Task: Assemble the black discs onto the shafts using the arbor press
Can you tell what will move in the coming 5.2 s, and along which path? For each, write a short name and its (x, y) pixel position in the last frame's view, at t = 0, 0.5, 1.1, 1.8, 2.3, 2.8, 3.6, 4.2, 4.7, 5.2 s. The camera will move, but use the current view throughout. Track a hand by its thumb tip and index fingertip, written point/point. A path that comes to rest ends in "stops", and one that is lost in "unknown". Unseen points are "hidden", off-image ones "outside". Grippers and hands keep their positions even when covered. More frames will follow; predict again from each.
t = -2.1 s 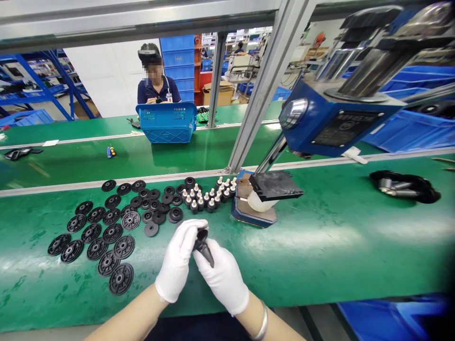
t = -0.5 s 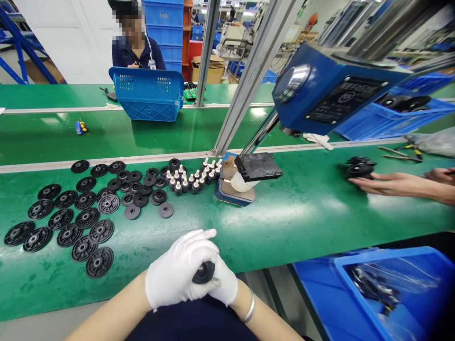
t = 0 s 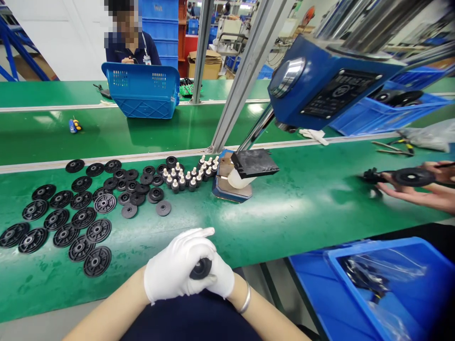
black shaft with discs fitted: (201, 268) (201, 268) (273, 196) (272, 161) (271, 161) (271, 161) (270, 223) (295, 184) (320, 162) (326, 160)
arbor press lever with red knob: (427, 59) (427, 59) (427, 59) hidden hidden outside outside stops
left hand: (215, 281)/(214, 263) (214, 279)/(213, 262) (244, 203)/(235, 173) (280, 168)/(274, 156) (282, 166)/(280, 151) (280, 167)/(277, 152) (279, 237)/(270, 200) (263, 227)/(245, 190) (210, 241)/(206, 215) (179, 217)/(176, 192)
right hand: (187, 265)/(177, 247) (186, 265)/(178, 248) (271, 187)/(273, 183) unknown

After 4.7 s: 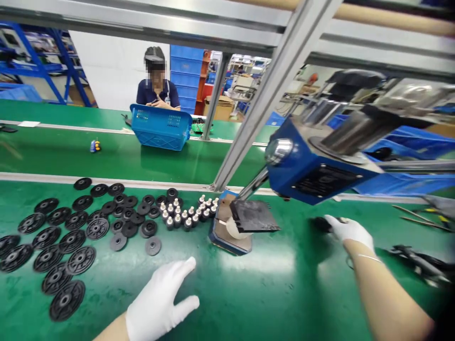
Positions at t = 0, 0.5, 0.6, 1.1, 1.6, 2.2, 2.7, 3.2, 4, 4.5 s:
black shaft with white tip: hidden hidden hidden hidden hidden hidden hidden (168, 242) (182, 277) (179, 285)
bunch of white-tipped black shafts: (188, 213) (188, 213) (188, 213) (196, 210) (192, 214) (187, 207) (177, 214) (178, 218) (177, 214) (177, 214)
left hand: (193, 301)/(193, 264) (163, 262)/(166, 232) (151, 241)/(157, 217) (190, 211)/(188, 210) (187, 207)/(184, 198) (191, 219)/(187, 202) (179, 197)/(183, 185) (195, 207)/(196, 204) (160, 199)/(166, 185) (76, 299)/(79, 273)
right hand: (323, 213)/(333, 223) (332, 221)/(339, 234) (311, 243)/(324, 259) (166, 217)/(173, 212) (190, 222)/(197, 213) (193, 185)/(194, 180) (192, 215)/(189, 212) (167, 240)/(168, 230) (180, 275)/(173, 274) (179, 266)/(173, 273)

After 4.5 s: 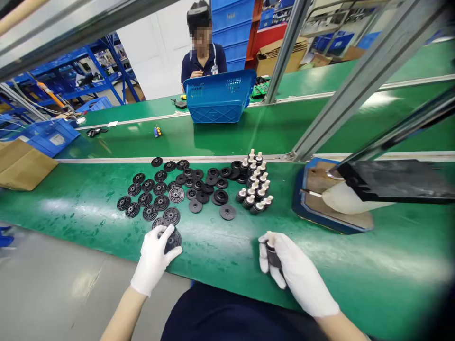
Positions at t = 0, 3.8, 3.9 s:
black shaft with white tip: (272, 254) (287, 279) (290, 286)
large black ribbed disc: (171, 242) hidden (252, 242)
right hand: (270, 235)/(259, 242) (292, 276)/(271, 272) (294, 276)/(272, 274)

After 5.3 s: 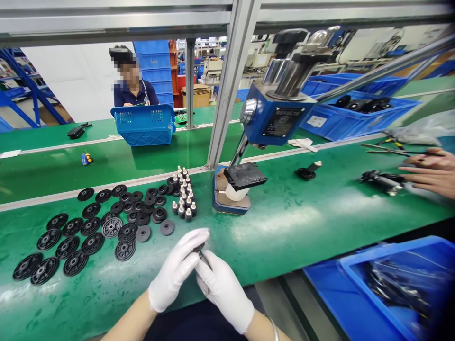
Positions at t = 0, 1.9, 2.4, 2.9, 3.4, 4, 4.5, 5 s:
black shaft with white tip: (204, 260) hidden (220, 257) (223, 252) (226, 248) (217, 253) (205, 266) (197, 261)
large black ribbed disc: (198, 249) hidden (218, 253) (222, 249) (224, 246) (216, 251) (198, 258) (188, 254)
small black disc: (167, 227) (167, 227) (167, 227) (167, 227) (167, 227) (161, 247) (155, 244) (161, 239)

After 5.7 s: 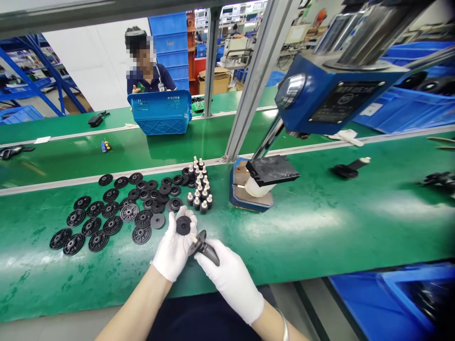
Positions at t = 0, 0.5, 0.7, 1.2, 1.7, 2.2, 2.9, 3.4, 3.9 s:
black shaft with white tip: (208, 251) (207, 248) (206, 247) (207, 246) (208, 248) (211, 250) (220, 274) (220, 277) (212, 261)
large black ribbed disc: (197, 243) (196, 241) (195, 238) (195, 238) (201, 237) (208, 240) (220, 275) (220, 278) (213, 263)
small black disc: (183, 225) (182, 224) (184, 225) (192, 226) (201, 230) (208, 248) (219, 272) (219, 275) (211, 260)
left hand: (176, 214)/(188, 209) (174, 215)/(191, 213) (173, 217)/(184, 209) (183, 226)/(193, 217) (189, 225)/(200, 219) (204, 239)/(213, 226) (234, 282)/(233, 261) (235, 280)/(234, 264) (225, 263)/(223, 249)
right hand: (198, 254)/(198, 248) (198, 247)/(198, 253) (197, 245)/(197, 252) (198, 244)/(198, 250) (201, 246)/(200, 251) (197, 250)/(195, 245) (208, 261)/(200, 254) (204, 265)/(196, 259) (205, 258)/(201, 245)

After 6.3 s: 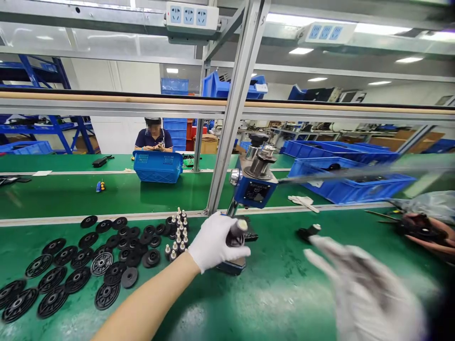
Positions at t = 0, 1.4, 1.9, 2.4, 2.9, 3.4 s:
black shaft with white tip: (239, 229) (252, 283) (313, 237) (301, 226) (301, 226) hidden
large black ribbed disc: (235, 242) (249, 281) (308, 242) (297, 229) (297, 229) hidden
bunch of white-tipped black shafts: (178, 235) (178, 235) (178, 235) (178, 235) (178, 220) (175, 219)
black shaft with white tip: hidden hidden hidden hidden (186, 261) (179, 273)
left hand: (252, 256)/(242, 239) (243, 308)/(233, 268) outside/(252, 329) outside/(253, 330) (191, 236)/(193, 230) (191, 237)/(191, 232)
right hand: (314, 275)/(312, 246) (259, 271)/(254, 282) (318, 233)/(320, 236) (310, 232)/(315, 234) (183, 262)/(181, 255) (183, 284)/(177, 278)

